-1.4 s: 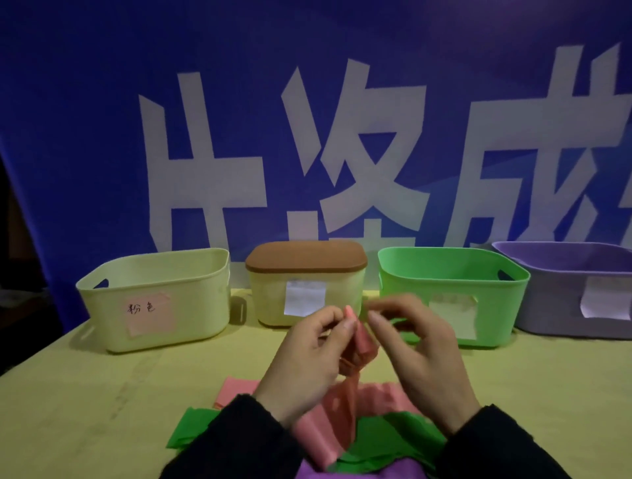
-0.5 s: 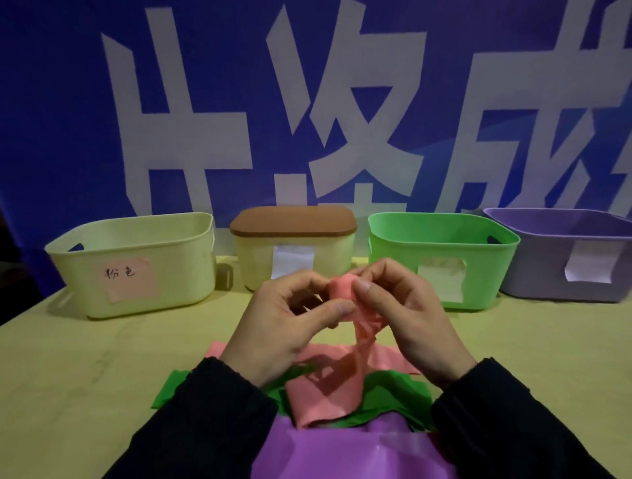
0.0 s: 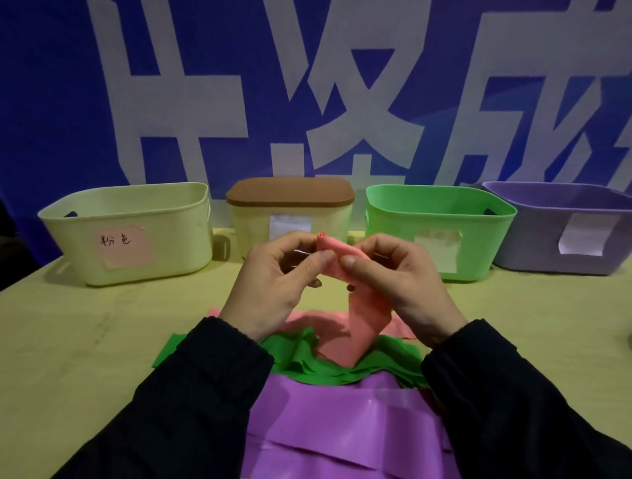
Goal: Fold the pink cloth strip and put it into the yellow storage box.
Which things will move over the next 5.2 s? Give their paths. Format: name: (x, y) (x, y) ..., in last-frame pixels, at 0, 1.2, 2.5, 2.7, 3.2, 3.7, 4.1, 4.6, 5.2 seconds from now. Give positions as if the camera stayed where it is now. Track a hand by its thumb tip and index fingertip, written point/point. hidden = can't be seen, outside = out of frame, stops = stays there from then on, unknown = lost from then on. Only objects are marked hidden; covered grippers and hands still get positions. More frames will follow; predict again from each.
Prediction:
pink cloth strip: (363, 296) (354, 270) (346, 266) (346, 263) (352, 269) (347, 266) (347, 258) (343, 257) (355, 254)
left hand: (331, 255)/(336, 246) (328, 258)/(326, 235) (315, 244)/(312, 225) (301, 233)/(297, 218) (302, 231)/(310, 213) (296, 228)/(298, 211) (300, 230)/(310, 216) (302, 233)/(304, 219) (330, 281)/(320, 228)
right hand: (343, 262)/(347, 266) (348, 262)/(358, 266) (346, 277)/(347, 277) (352, 264)/(354, 275) (351, 261)/(352, 273) (352, 260)/(362, 276) (359, 255)/(358, 264) (359, 248)/(363, 263) (371, 242)/(371, 256)

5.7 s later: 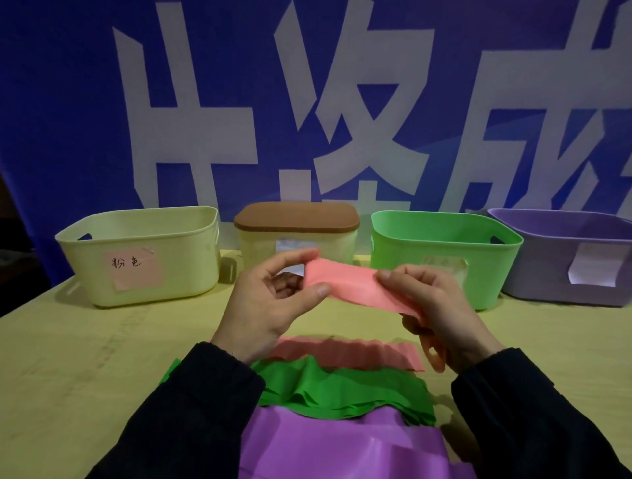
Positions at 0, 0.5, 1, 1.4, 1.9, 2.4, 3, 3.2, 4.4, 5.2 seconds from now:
pink cloth strip: (360, 286) (349, 294) (342, 286) (342, 287) (346, 293) (344, 294) (344, 287) (345, 288) (346, 294) (348, 297)
left hand: (326, 290)/(320, 254) (319, 289)/(319, 266) (299, 266)/(300, 246) (310, 272)/(308, 252) (315, 278)/(310, 262) (309, 272)/(314, 251) (313, 271)/(306, 258) (314, 272)/(308, 250) (315, 277)/(324, 253) (323, 281)/(322, 257)
right hand: (379, 275)/(384, 296) (352, 293)/(359, 302) (357, 284)/(361, 298) (358, 283)/(364, 297) (358, 284)/(363, 299) (356, 287)/(362, 299) (367, 278)/(371, 290) (366, 280)/(368, 293) (355, 287)/(362, 297) (355, 284)/(362, 298)

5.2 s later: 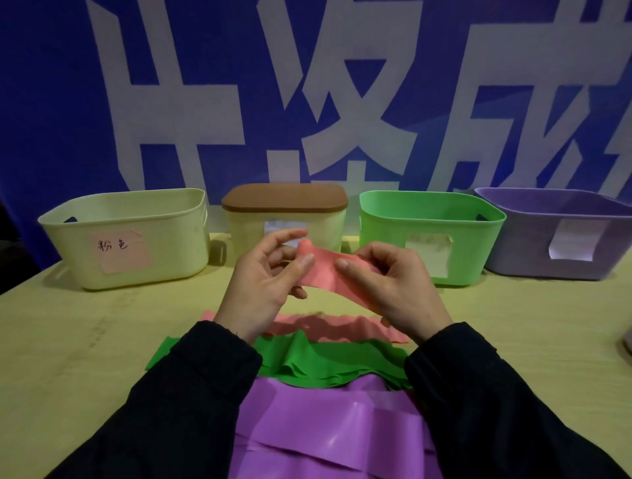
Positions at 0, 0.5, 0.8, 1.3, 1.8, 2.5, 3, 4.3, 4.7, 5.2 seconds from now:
pink cloth strip: (334, 273) (332, 275) (329, 271) (333, 263) (340, 256) (340, 265) (340, 268) (330, 264) (336, 264) (327, 268)
left hand: (309, 257)/(308, 235) (308, 256)/(308, 233) (297, 250)/(297, 236) (302, 252)/(298, 230) (301, 248)/(299, 230) (302, 252)/(313, 234) (314, 259)/(315, 249) (312, 256)/(307, 244) (313, 257)/(309, 232) (313, 260)/(307, 247)
right hand: (340, 260)/(347, 273) (336, 263)/(346, 275) (334, 276)/(343, 276) (349, 262)/(353, 261) (368, 245)/(365, 247) (352, 251)/(349, 253) (350, 254)/(346, 259) (347, 259)/(344, 258) (350, 257)/(346, 258) (339, 272)/(340, 266)

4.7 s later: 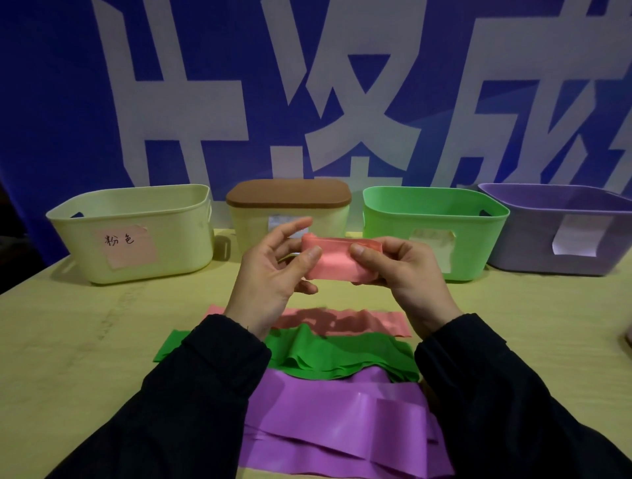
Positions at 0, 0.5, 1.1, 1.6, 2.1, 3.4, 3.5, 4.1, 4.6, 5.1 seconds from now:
pink cloth strip: (340, 259) (331, 262) (334, 262) (332, 261) (332, 259) (329, 258) (329, 257) (326, 259) (328, 259) (317, 254)
left hand: (317, 251)/(314, 227) (317, 255)/(311, 242) (321, 253)/(316, 236) (315, 251)/(318, 234) (321, 252)/(320, 238) (326, 254)/(318, 240) (326, 254)/(319, 242) (313, 251)/(327, 233) (315, 253)/(329, 241) (325, 257)/(325, 248)
right hand: (354, 251)/(350, 252) (343, 266)/(344, 260) (343, 259)/(345, 259) (343, 260)/(344, 262) (342, 259)/(344, 255) (326, 283)/(330, 262) (329, 273)/(331, 267) (332, 266)/(335, 262) (331, 263)/(345, 259) (331, 270)/(336, 263)

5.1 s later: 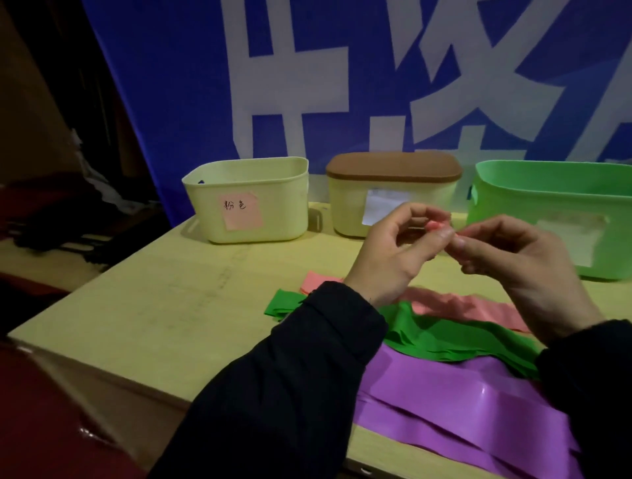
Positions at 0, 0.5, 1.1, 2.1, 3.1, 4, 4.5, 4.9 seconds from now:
pink cloth strip: (434, 228) (442, 231) (446, 228) (460, 252) (398, 212) (265, 157) hidden hidden
pink cloth strip: (420, 301) (420, 301) (420, 301) (420, 301) (420, 301) (420, 301) (420, 301) (381, 269)
left hand: (443, 233)/(443, 223) (431, 221)/(433, 221) (436, 224)/(434, 222) (445, 233)/(448, 239) (389, 203)/(383, 204) (263, 154)/(256, 149) (327, 257)/(304, 271) (314, 219)/(308, 232)
right hand: (454, 246)/(455, 240) (440, 248)/(444, 227) (454, 242)/(456, 229) (460, 249)/(459, 231) (435, 268)/(428, 233) (344, 221)/(340, 225) (365, 267)/(361, 269) (411, 262)/(408, 265)

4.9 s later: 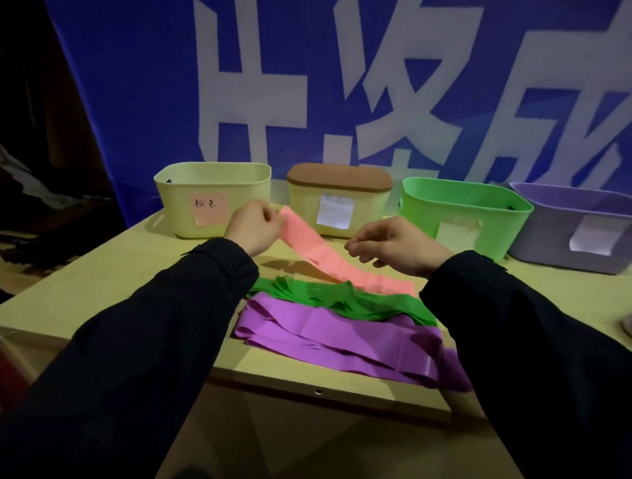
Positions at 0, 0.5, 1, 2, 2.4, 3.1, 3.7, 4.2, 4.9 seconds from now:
pink cloth strip: (331, 259) (346, 237) (360, 258) (358, 259) (358, 262) (354, 261) (371, 245) (353, 252) (383, 254)
left hand: (279, 217)/(273, 228) (368, 187)/(371, 183) (374, 227)/(376, 221) (360, 226)/(372, 220) (369, 228)/(371, 222) (366, 229)/(370, 228) (376, 224)/(373, 230) (365, 215)/(370, 228) (382, 228)/(384, 223)
right hand: (351, 249)/(349, 252) (374, 206)/(371, 184) (382, 224)/(382, 227) (392, 234)/(379, 231) (378, 233)/(379, 221) (374, 236)/(377, 226) (390, 222)/(391, 219) (376, 226)/(375, 227) (390, 223)/(389, 224)

